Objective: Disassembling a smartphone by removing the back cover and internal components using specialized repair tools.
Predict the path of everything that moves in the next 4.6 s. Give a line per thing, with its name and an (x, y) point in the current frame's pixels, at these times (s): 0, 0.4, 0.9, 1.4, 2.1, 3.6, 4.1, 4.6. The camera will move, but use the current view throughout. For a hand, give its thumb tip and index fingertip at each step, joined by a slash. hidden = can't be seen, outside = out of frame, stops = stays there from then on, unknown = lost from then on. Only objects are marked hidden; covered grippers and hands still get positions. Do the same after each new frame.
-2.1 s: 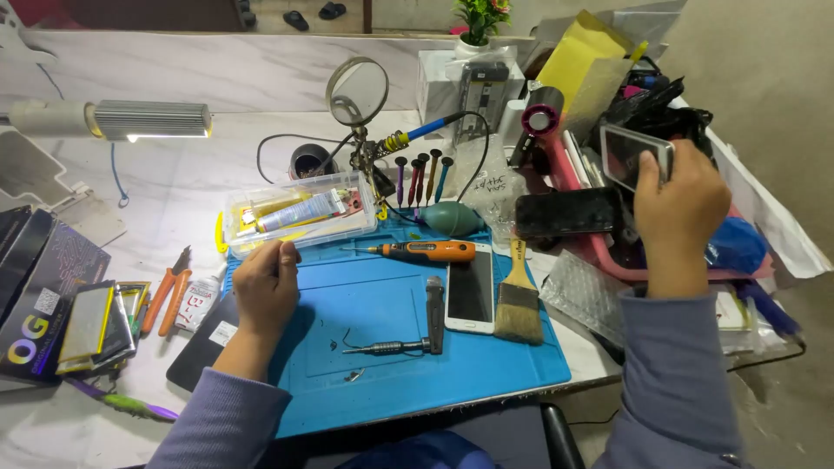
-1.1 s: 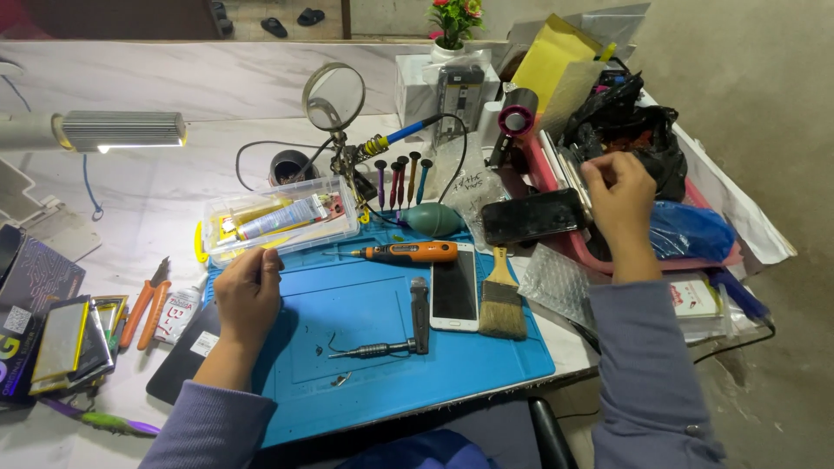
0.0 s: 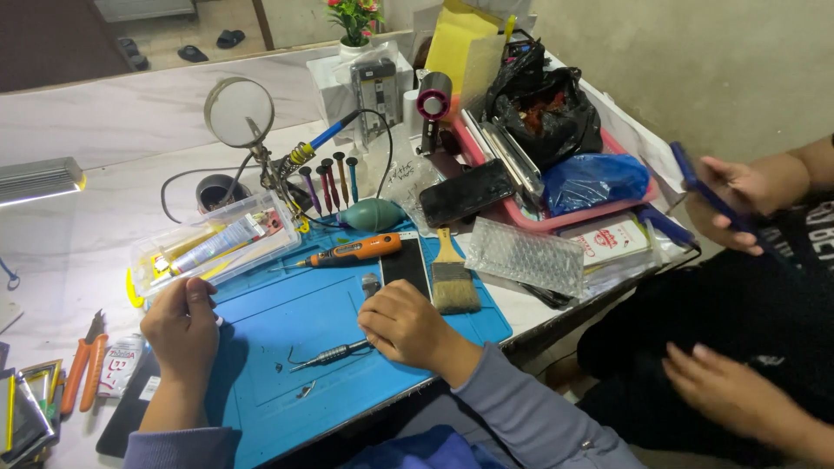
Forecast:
left hand: (193, 281)/(211, 293) (191, 279)/(207, 292) (187, 280)/(206, 293) (187, 280)/(205, 293) (193, 282)/(210, 297) (202, 282)/(218, 300) (185, 294)/(202, 293) (225, 302)/(226, 288)
right hand: (359, 323)/(362, 325) (364, 320)/(365, 323) (362, 323)/(364, 326) (360, 323)/(362, 327) (613, 223)/(677, 215) (715, 171)/(799, 167) unknown

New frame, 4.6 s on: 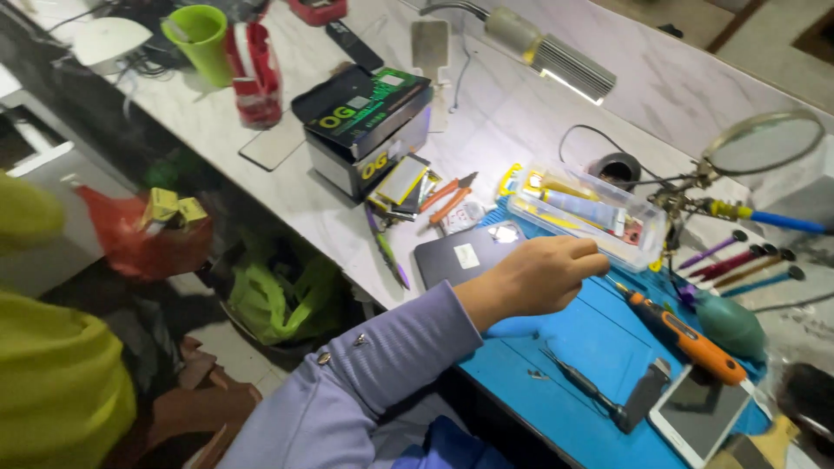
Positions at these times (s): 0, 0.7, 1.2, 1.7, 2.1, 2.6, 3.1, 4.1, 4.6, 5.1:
black smartphone: (469, 255) (490, 256) (523, 259) (689, 196) (629, 215) (618, 213) (636, 256) (645, 285) (642, 284) (657, 285)
black-handled pry tool: (644, 396) (644, 396) (644, 396) (644, 396) (644, 396) (644, 396) (643, 402) (646, 413) (796, 360) (719, 342)
metal precision screwdriver: (584, 384) (584, 384) (584, 384) (584, 384) (584, 384) (597, 367) (570, 346) stops
left hand: (578, 270)/(599, 266) (486, 283)/(473, 246) (487, 275)/(507, 245) (655, 215)/(674, 186) (608, 204)/(640, 204) (594, 196)/(647, 215) (634, 252)/(660, 219) (639, 292)/(663, 210) (653, 294)/(657, 214) (669, 313)/(656, 217)
right hand: (818, 336)/(797, 326) outside/(806, 377) unknown

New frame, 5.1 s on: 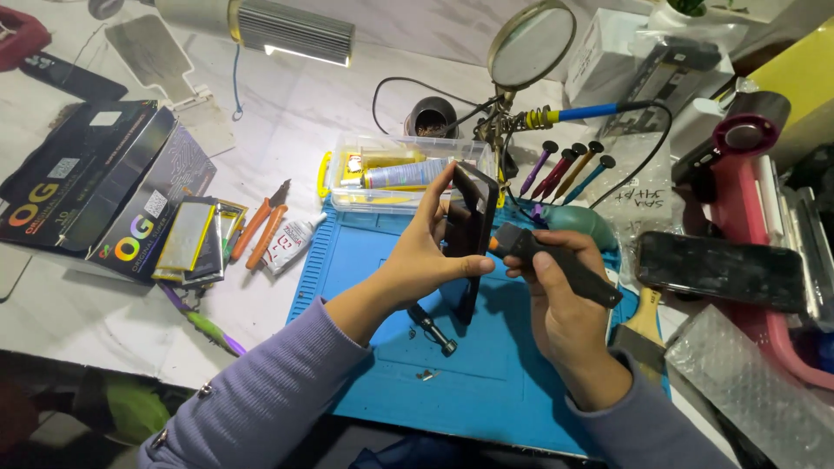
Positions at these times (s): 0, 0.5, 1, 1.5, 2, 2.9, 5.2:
black smartphone: (470, 241) (480, 251) (480, 251) (459, 245) (437, 246) (425, 236) (453, 232)
phone back cover: hidden hidden hidden (498, 241) (508, 228) hidden (489, 290)
yellow-edged phone battery: hidden hidden hidden hidden (441, 261) (431, 254) (461, 255)
black-handled pry tool: (554, 263) (553, 288) (555, 293) (543, 298) (565, 262) hidden (527, 297)
left hand: (492, 264)/(451, 163) (497, 287)/(462, 164) (494, 282)/(463, 165) (481, 253)/(456, 162) (418, 202)/(440, 153) (372, 179)/(432, 136) (420, 189)/(461, 158)
right hand: (545, 256)/(545, 241) (538, 275)/(543, 263) (534, 272)/(534, 262) (520, 271)/(519, 264) (549, 244)/(550, 236) (467, 315)/(464, 275) unknown

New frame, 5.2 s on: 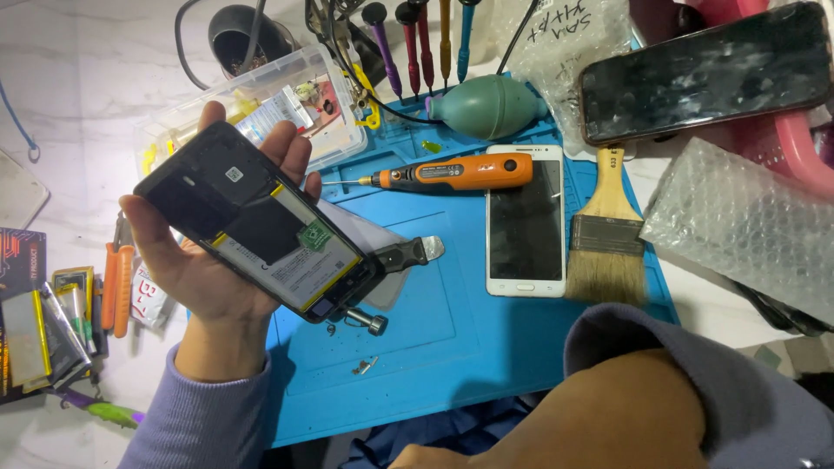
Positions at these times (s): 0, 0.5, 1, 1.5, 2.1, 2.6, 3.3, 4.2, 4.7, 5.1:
black smartphone: (254, 221) (233, 214) (196, 224) (184, 239) (243, 255) (246, 250) (240, 262) (249, 265) (257, 276) (268, 264)
yellow-edged phone battery: (284, 245) (263, 239) (228, 248) (215, 263) (261, 276) (270, 272) (262, 288) (271, 294) (278, 302) (282, 333)
black-handled pry tool: (404, 254) (404, 254) (358, 277) (356, 313) (385, 241) (380, 267) (397, 206) (364, 285) (378, 292) (379, 363)
left hand: (126, 206)/(217, 108) (97, 201)/(190, 99) (30, 212)/(136, 98) (8, 217)/(119, 97) (99, 207)/(228, 117) (96, 224)/(211, 122) (78, 220)/(216, 128) (130, 253)/(240, 167) (128, 252)/(284, 190) (140, 217)/(250, 144)

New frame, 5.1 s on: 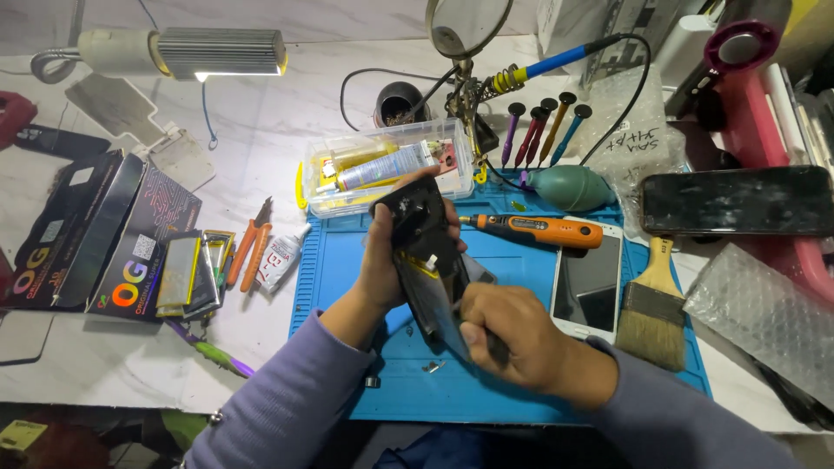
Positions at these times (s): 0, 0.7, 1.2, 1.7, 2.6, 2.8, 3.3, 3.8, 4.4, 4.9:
black smartphone: (427, 254) (398, 234) (401, 239) (397, 241) (390, 238) (396, 240) (384, 246) (410, 284) (314, 245) (361, 223)
yellow-edged phone battery: (433, 302) (422, 273) (402, 306) (418, 273) (422, 269) (415, 282) (424, 329) (458, 281) (489, 236) (454, 310)
black-handled pry tool: (493, 344) (474, 298) (446, 355) (476, 298) (491, 293) (479, 321) (480, 330) (470, 347) (554, 220) (498, 256)
left hand: (369, 201)/(436, 174) (333, 202)/(404, 159) (322, 210)/(380, 158) (318, 208)/(377, 158) (312, 208)/(376, 152) (316, 202)/(384, 153) (395, 269)/(406, 187) (449, 306)/(413, 217) (277, 265)/(264, 177) (262, 192)/(311, 149)
right hand: (464, 320)/(476, 337) (442, 295)/(445, 273) (427, 335)/(421, 316) (446, 303)/(445, 307) (447, 296)/(444, 304) (441, 310)/(444, 320) (442, 354)/(440, 315) (458, 336)/(469, 338) (523, 212)/(514, 234) (486, 265)/(473, 245)

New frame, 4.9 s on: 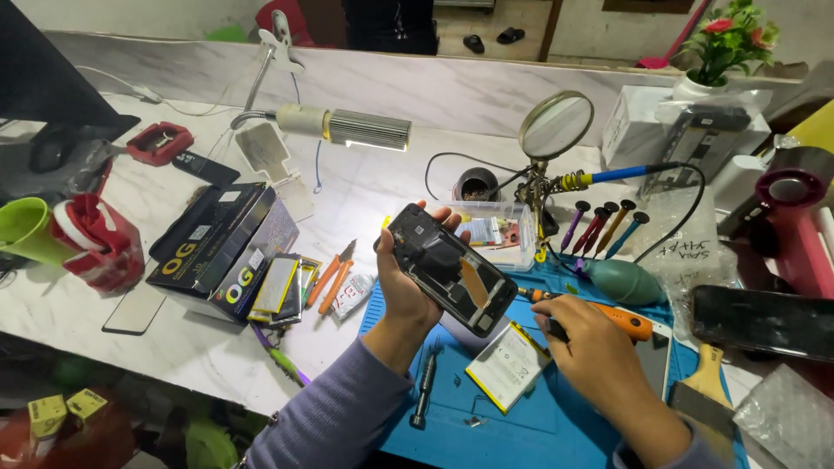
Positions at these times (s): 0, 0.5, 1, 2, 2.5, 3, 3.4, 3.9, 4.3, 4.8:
black smartphone: (451, 270) (442, 263) (428, 256) (458, 278) (460, 282) (468, 297) (473, 299) (493, 317) (501, 330) (497, 330)
yellow-edged phone battery: (508, 366) (502, 367) (514, 331) (535, 317) (535, 317) (535, 317) (535, 317) (535, 317) hidden hidden
black-handled pry tool: (556, 326) (525, 371) (545, 354) (514, 373) (532, 367) (541, 345) (541, 345) (547, 349) (542, 349) (537, 347)
left hand: (385, 230)/(424, 206) (396, 230)/(429, 207) (376, 227)/(409, 202) (407, 227)/(461, 212) (405, 228)/(460, 212) (401, 239)/(488, 223) (407, 240)/(500, 231) (460, 257)/(524, 256) (470, 265)/(536, 271) (458, 257)/(535, 271)
right hand: (545, 331)/(534, 311) (531, 392)/(511, 353) (538, 353)/(529, 336) (525, 394)/(492, 352) (503, 395)/(497, 354) (510, 349)/(515, 340) (513, 346)/(521, 344) (523, 325)/(534, 303) (532, 323)/(517, 314) (523, 325)/(516, 314)

